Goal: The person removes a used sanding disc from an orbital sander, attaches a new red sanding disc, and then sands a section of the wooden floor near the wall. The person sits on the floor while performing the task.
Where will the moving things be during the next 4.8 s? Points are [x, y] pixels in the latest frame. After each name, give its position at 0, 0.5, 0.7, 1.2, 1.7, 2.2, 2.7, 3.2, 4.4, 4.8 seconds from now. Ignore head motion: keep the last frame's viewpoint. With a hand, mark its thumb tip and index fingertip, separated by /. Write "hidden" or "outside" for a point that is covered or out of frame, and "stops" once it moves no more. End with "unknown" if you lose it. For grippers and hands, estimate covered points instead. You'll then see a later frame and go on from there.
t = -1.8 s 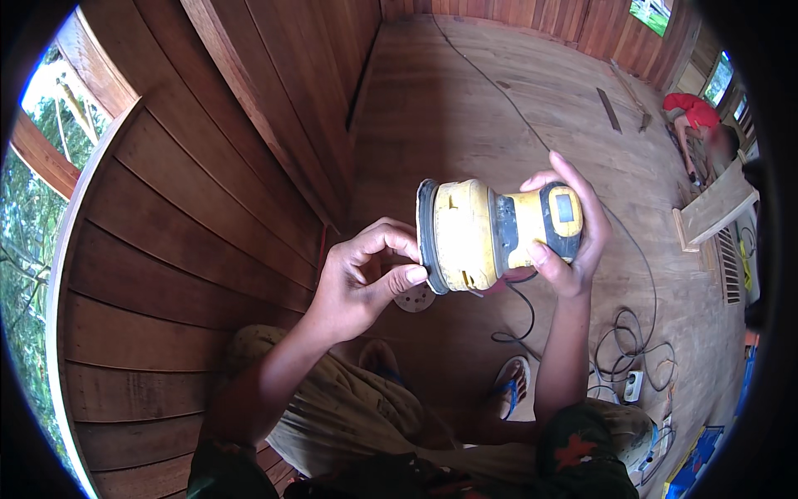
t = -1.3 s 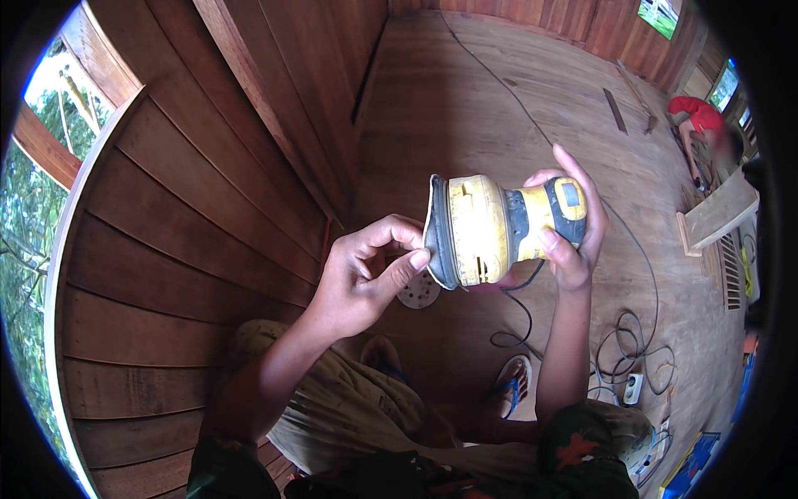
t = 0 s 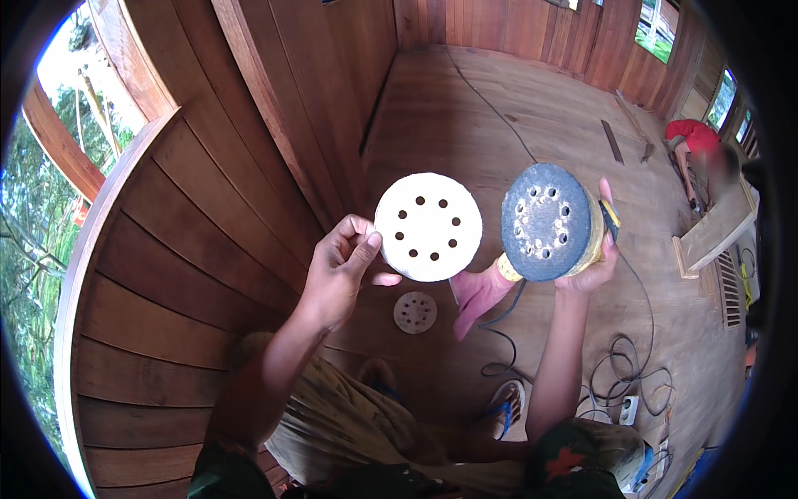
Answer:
yellow orbital sander: [555, 226] [550, 234] [543, 238] [551, 245] [568, 258] [529, 248] [506, 250] [505, 261] [501, 263] [510, 260]
worn pale sanding disc: [428, 227] [401, 277] [405, 245] [372, 333] [375, 317] stops
left hand: [376, 231]/[382, 237] [383, 238]/[380, 236] [384, 245]/[380, 230] [360, 318]/[365, 314] [398, 281]/[402, 268] [468, 277]/[469, 263] [477, 296]/[454, 239] [470, 308]/[493, 274] [475, 314]/[481, 285] [476, 316]/[487, 295]
right hand: [609, 236]/[598, 181] [601, 242]/[594, 186] [598, 239]/[587, 183] [599, 236]/[579, 183] [610, 252]/[581, 190] [569, 237]/[540, 202] [546, 248]/[521, 218] [543, 243]/[513, 212] [544, 239]/[510, 207] [556, 250]/[517, 210]

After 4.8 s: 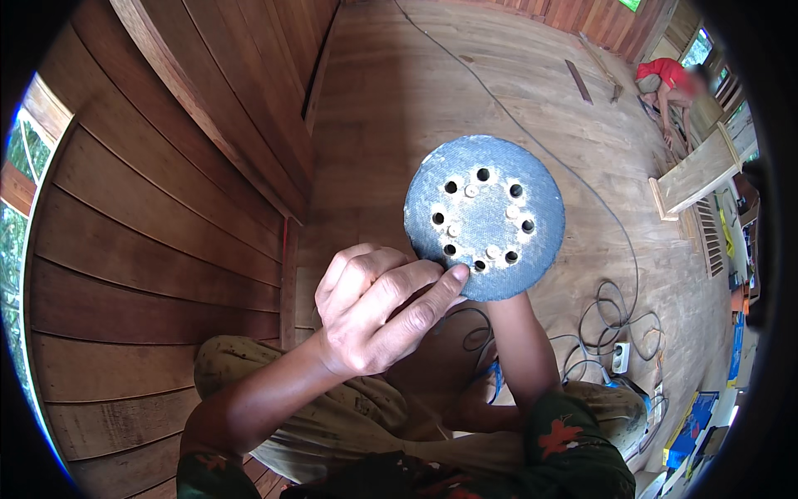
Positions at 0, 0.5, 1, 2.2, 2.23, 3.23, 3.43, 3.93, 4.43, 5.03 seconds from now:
yellow orbital sander: [484, 218] [488, 222] [487, 229] [507, 243] [507, 243] [490, 233] [488, 233] [481, 232] stops
left hand: [449, 292]/[461, 271] [448, 293]/[466, 275] [450, 294]/[466, 282] [451, 305]/[474, 291] [452, 305]/[475, 292] [447, 307]/[475, 290] [449, 311]/[476, 292] [455, 320]/[481, 301] [456, 332]/[487, 310] [457, 333]/[485, 313]
right hand: [537, 200]/[486, 156] [539, 200]/[490, 165] [521, 181]/[477, 160] [533, 201]/[493, 153] [535, 200]/[491, 153] [506, 179]/[477, 152] [507, 183]/[480, 156] [528, 196]/[471, 161] stops

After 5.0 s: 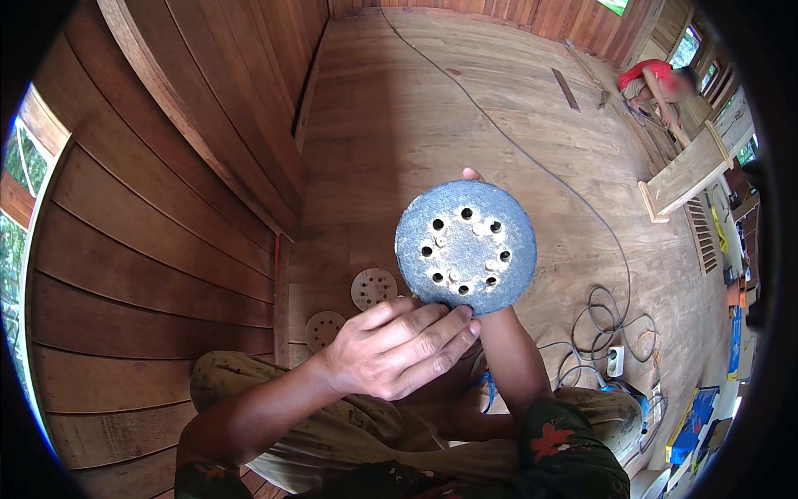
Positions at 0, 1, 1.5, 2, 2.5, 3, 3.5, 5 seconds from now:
yellow orbital sander: [465, 247] [462, 254] [455, 241] [453, 238] [446, 200] [464, 242] [453, 199] [404, 202]
left hand: [444, 345]/[471, 325] [441, 347]/[469, 323] [443, 331]/[466, 311] [442, 328]/[465, 306] [414, 288]/[427, 254] [408, 305]/[411, 283] [406, 258]/[386, 233] [399, 262]/[390, 260]
right hand: [516, 209]/[459, 174] [509, 214]/[455, 178] [503, 210]/[460, 178] [501, 209]/[462, 179] [479, 188]/[478, 161] [454, 239]/[465, 204] [506, 179]/[488, 150] [423, 206]/[454, 170]

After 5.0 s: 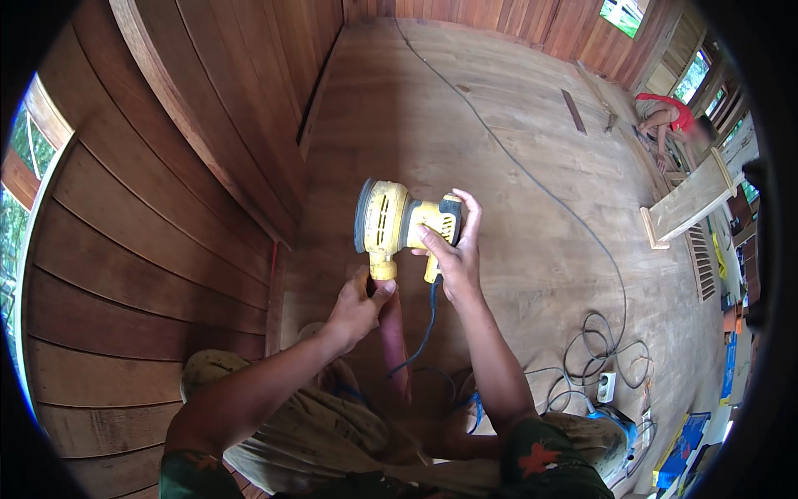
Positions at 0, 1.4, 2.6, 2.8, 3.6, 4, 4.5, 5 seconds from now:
yellow orbital sander: [403, 221] [410, 213] [425, 214] [430, 214] [449, 226] [454, 240] [445, 232] [434, 255]
left hand: [393, 280]/[385, 277] [387, 264]/[382, 265] [402, 267]/[383, 253] [408, 271]/[387, 252] [436, 320]/[403, 285] [439, 334]/[406, 296] [435, 322]/[395, 296] [447, 294]/[440, 295]
right hand: [420, 227]/[454, 192] [433, 219]/[466, 198] [470, 227]/[473, 207] [476, 227]/[470, 209] [486, 236]/[454, 216] [485, 227]/[452, 207] [486, 229]/[453, 208] [465, 261]/[443, 254]

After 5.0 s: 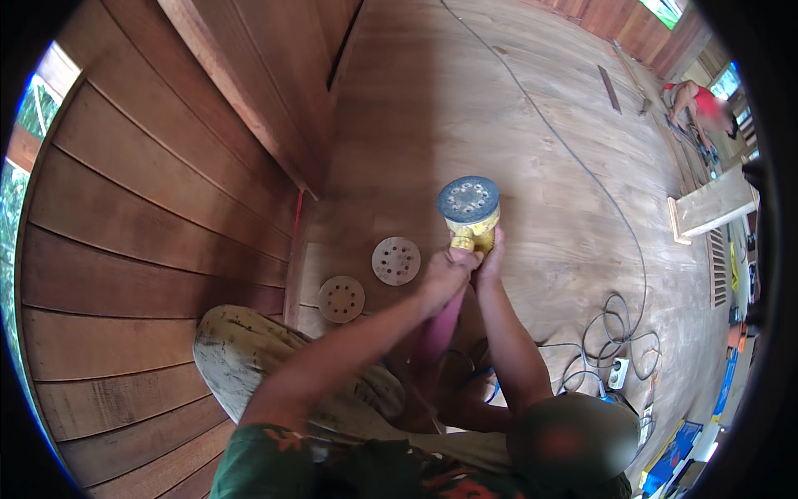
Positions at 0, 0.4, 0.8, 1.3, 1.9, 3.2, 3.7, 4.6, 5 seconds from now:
yellow orbital sander: [469, 213] [470, 216] [506, 146] [453, 164] [352, 187] [419, 230] [404, 238] [424, 315] [422, 319]
red sanding disc with white back: [395, 261] [395, 261] [366, 254] [583, 99] [280, 171] [468, 184] [375, 192] [377, 177] [371, 163]
left hand: [483, 255]/[474, 256] [481, 263]/[453, 255] [513, 227]/[479, 195] [489, 253]/[477, 242] [410, 264]/[403, 273] [455, 298]/[442, 302] [460, 317]/[454, 302] stops
right hand: [498, 223]/[476, 214] [469, 240]/[467, 239] [418, 256]/[414, 248] [599, 115]/[595, 101] [501, 167]/[494, 120] [537, 191]/[555, 166] [481, 212]/[504, 194] [474, 213]/[498, 197] [470, 217]/[492, 200]

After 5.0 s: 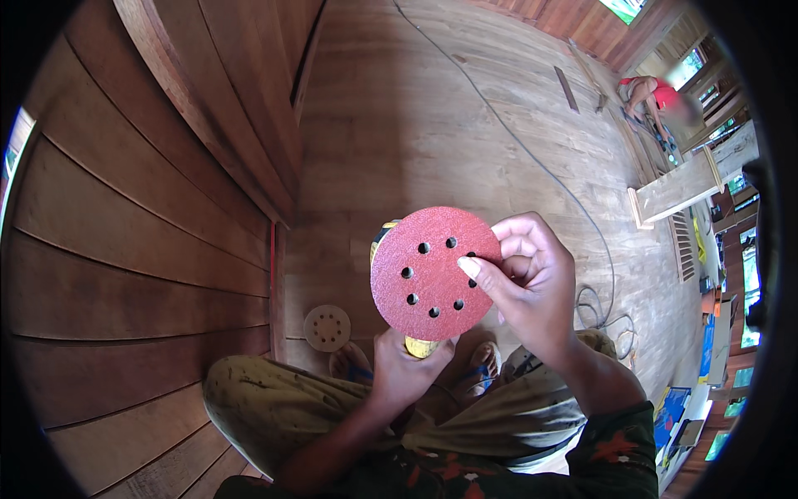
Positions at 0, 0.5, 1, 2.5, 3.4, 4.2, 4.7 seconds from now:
yellow orbital sander: [420, 346] [413, 352] [410, 355] [403, 347] [405, 351] stops
red sanding disc with white back: [436, 273] [430, 278] [426, 281] [410, 274] [426, 278] [418, 275] [418, 275]
left hand: [453, 337]/[448, 323] [451, 339]/[445, 323] [448, 340]/[436, 324] [436, 335]/[430, 320] [439, 340]/[435, 325] [443, 335]/[435, 331] [444, 332]/[435, 331]
right hand: [466, 257]/[486, 239] [459, 262]/[482, 246] [458, 271]/[477, 245] [441, 282]/[465, 251] [480, 271]/[475, 233] [478, 263]/[472, 230] [474, 264]/[469, 228]

